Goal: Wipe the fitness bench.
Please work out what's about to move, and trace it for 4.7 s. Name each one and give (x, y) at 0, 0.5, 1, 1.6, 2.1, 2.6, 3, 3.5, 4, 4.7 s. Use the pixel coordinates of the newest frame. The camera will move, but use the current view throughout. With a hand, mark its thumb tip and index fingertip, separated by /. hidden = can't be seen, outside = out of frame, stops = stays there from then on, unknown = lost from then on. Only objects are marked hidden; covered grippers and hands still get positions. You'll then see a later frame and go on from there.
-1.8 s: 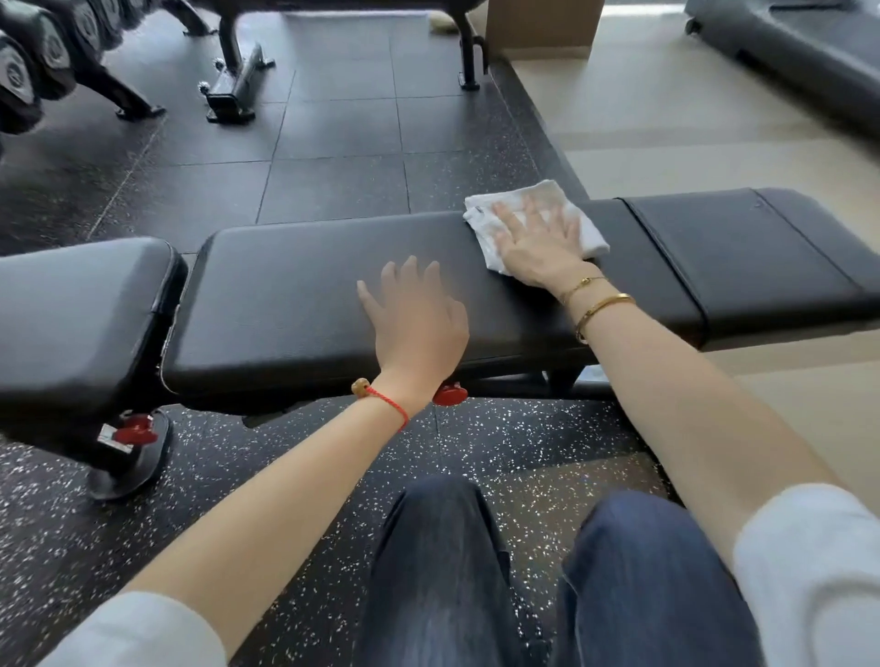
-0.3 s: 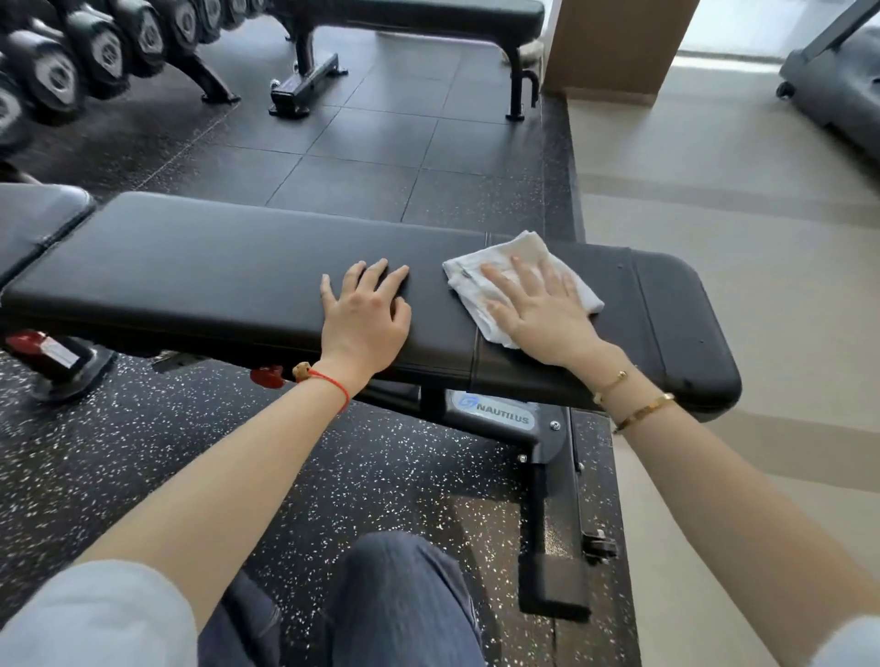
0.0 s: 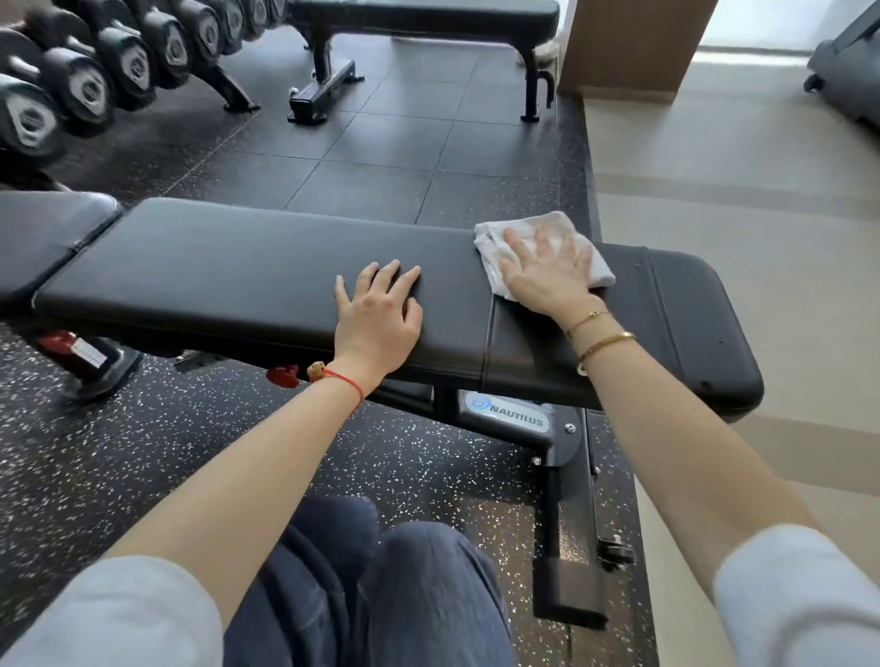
folded white cloth: (542, 257) (583, 292) (550, 307) (674, 343) (622, 269) (640, 270) (540, 292) (565, 285) (671, 340) (559, 277)
right hand: (505, 257)/(509, 234) (557, 298)/(555, 264) (519, 314)/(517, 278) (637, 340)/(645, 303) (584, 264)/(588, 242) (610, 267)/(612, 244) (515, 300)/(511, 265) (535, 287)/(535, 258) (643, 341)/(643, 301) (523, 280)/(523, 252)

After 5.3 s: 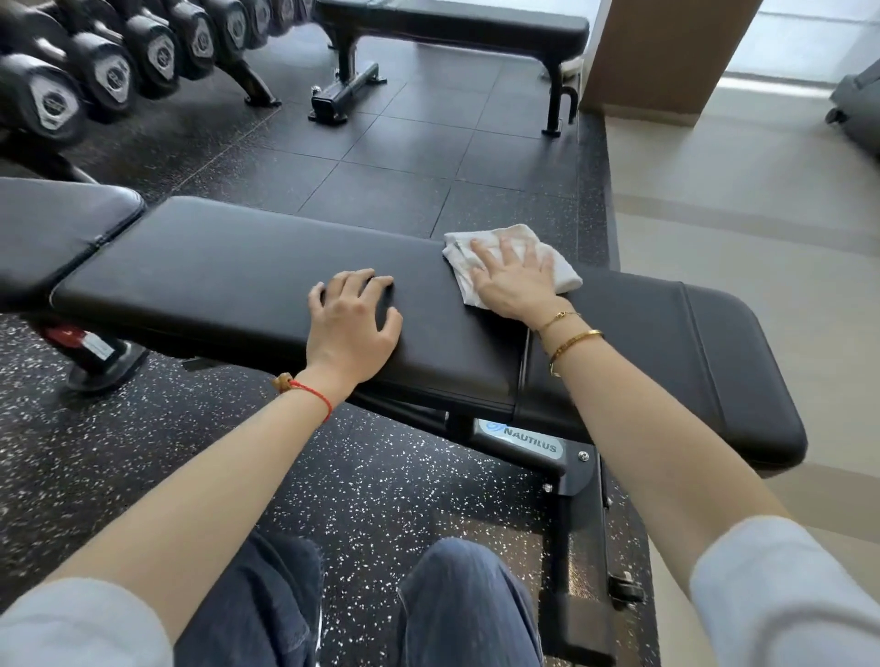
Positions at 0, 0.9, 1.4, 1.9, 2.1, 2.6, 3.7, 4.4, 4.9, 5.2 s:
folded white cloth: (509, 267) (543, 327) (655, 301) (702, 331) (695, 364) (546, 317) (417, 262) (413, 316) (463, 316) (535, 340)
left hand: (390, 308)/(386, 281) (397, 313)/(393, 281) (488, 333)/(482, 298) (486, 332)/(483, 298) (487, 332)/(484, 298) (435, 324)/(441, 289) (305, 291)/(308, 262) (303, 292)/(306, 262) (343, 307)/(336, 276) (429, 321)/(430, 284)
right hand: (476, 266)/(475, 244) (520, 334)/(516, 297) (619, 295)/(628, 272) (673, 331)/(671, 300) (667, 369)/(662, 328) (511, 322)/(509, 288) (396, 274)/(386, 245) (384, 331)/(374, 289) (431, 329)/(425, 290) (511, 350)/(505, 307)

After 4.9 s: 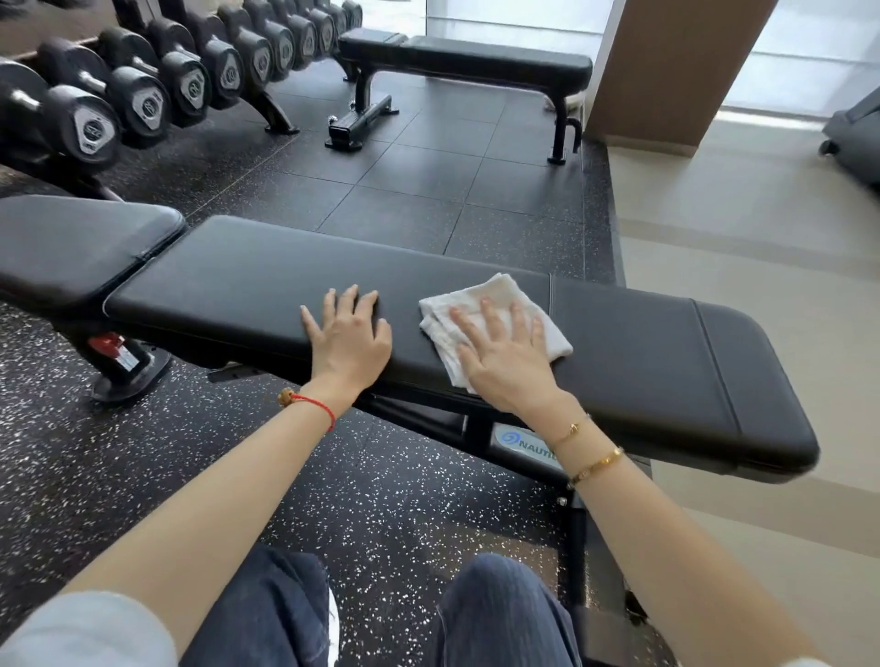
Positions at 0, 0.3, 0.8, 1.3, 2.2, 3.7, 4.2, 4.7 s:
folded white cloth: (492, 329) (561, 352) (560, 314) (693, 330) (686, 329) (562, 336) (517, 285) (560, 300)
left hand: (379, 319)/(372, 290) (460, 333)/(461, 298) (477, 335)/(473, 304) (478, 335)/(475, 304) (524, 343)/(525, 318) (419, 317)/(413, 293) stops
right hand: (463, 341)/(456, 304) (539, 361)/(533, 320) (532, 321)/(527, 291) (664, 330)/(663, 304) (655, 330)/(647, 304) (538, 346)/(529, 310) (487, 292)/(484, 267) (541, 306)/(534, 277)

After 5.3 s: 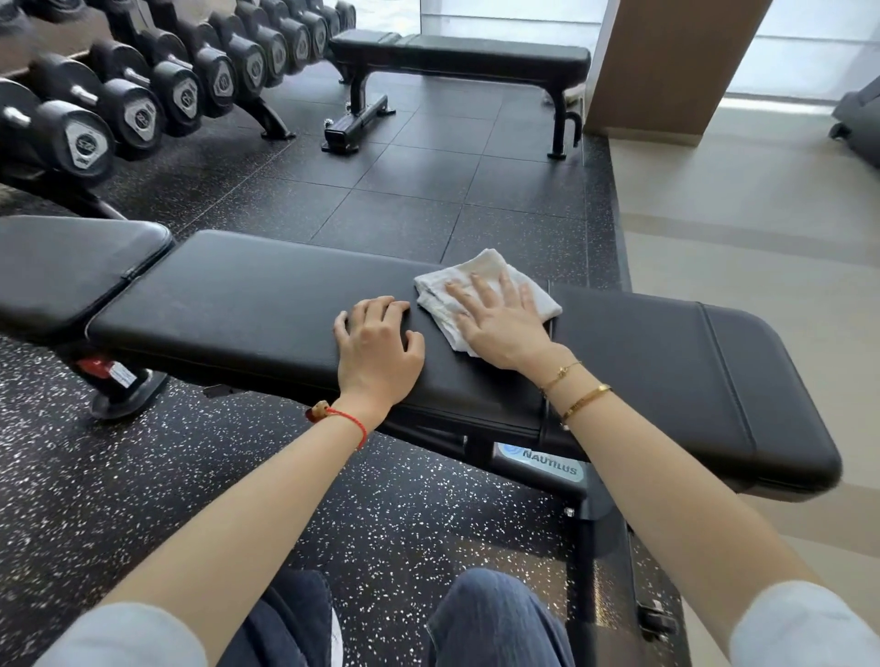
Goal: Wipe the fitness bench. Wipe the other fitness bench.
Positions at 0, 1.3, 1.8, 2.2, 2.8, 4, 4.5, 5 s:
folded white cloth: (484, 300) (339, 285) (460, 343) (601, 363) (593, 365) (581, 353) (567, 351) (566, 336)
left hand: (407, 332)/(402, 306) (268, 308)/(267, 291) (371, 317)/(374, 296) (460, 342)/(461, 317) (462, 345)/(461, 319) (464, 346)/(465, 318) (461, 347)/(459, 316) (457, 315)/(469, 295)
right hand: (459, 310)/(450, 279) (313, 299)/(306, 270) (435, 357)/(430, 315) (579, 370)/(578, 328) (566, 376)/(558, 335) (564, 351)/(563, 319) (602, 343)/(622, 334) (587, 319)/(596, 314)

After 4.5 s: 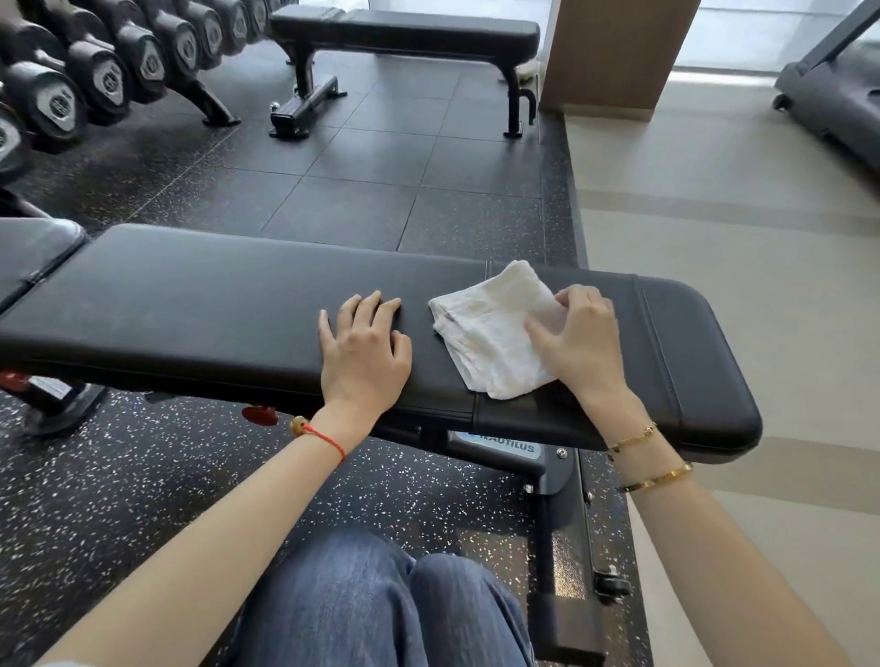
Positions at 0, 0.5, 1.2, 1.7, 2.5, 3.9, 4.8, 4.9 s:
folded white cloth: (500, 330) (489, 315) hidden hidden outside outside outside outside
left hand: (393, 333)/(391, 301) (377, 300)/(391, 279) unknown
right hand: (533, 320)/(552, 310) (509, 296)/(519, 291) unknown

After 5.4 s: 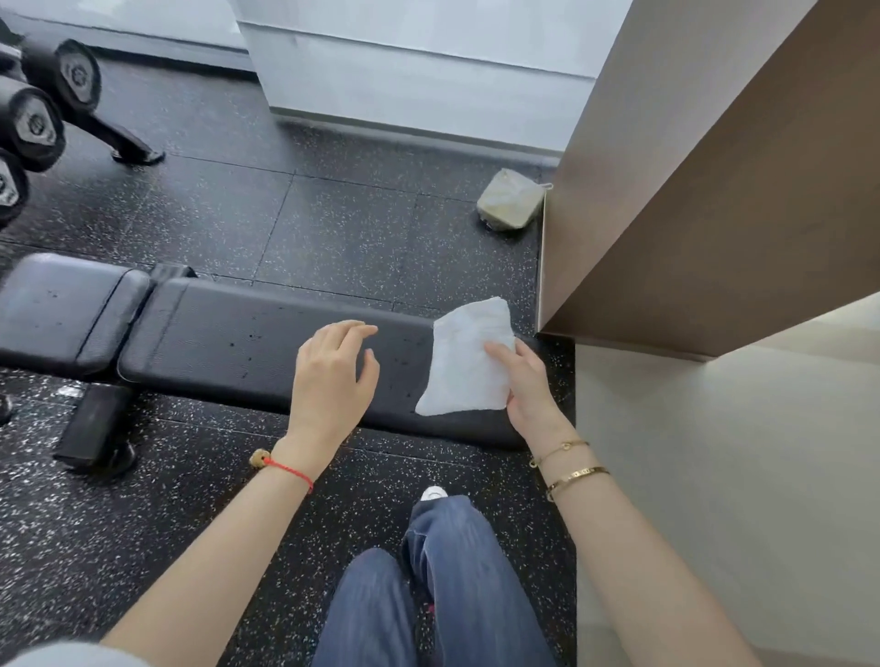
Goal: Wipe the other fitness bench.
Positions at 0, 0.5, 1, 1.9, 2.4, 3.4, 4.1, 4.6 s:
folded white cloth: (469, 358) (453, 369) (461, 380) (407, 373) (403, 384) (438, 365) (414, 345) (476, 377)
left hand: (364, 356)/(369, 332) (377, 376)/(381, 360) (377, 378)/(376, 360) (351, 370)/(350, 352) (351, 369)/(350, 351) (349, 369)/(349, 352) (350, 369)/(350, 352) (358, 371)/(358, 354)
right hand: (484, 346)/(483, 341) (468, 364)/(471, 360) (441, 382)/(444, 356) (387, 382)/(382, 356) (381, 392)/(378, 365) (414, 367)/(419, 341) (390, 349)/(391, 324) (454, 379)/(458, 354)

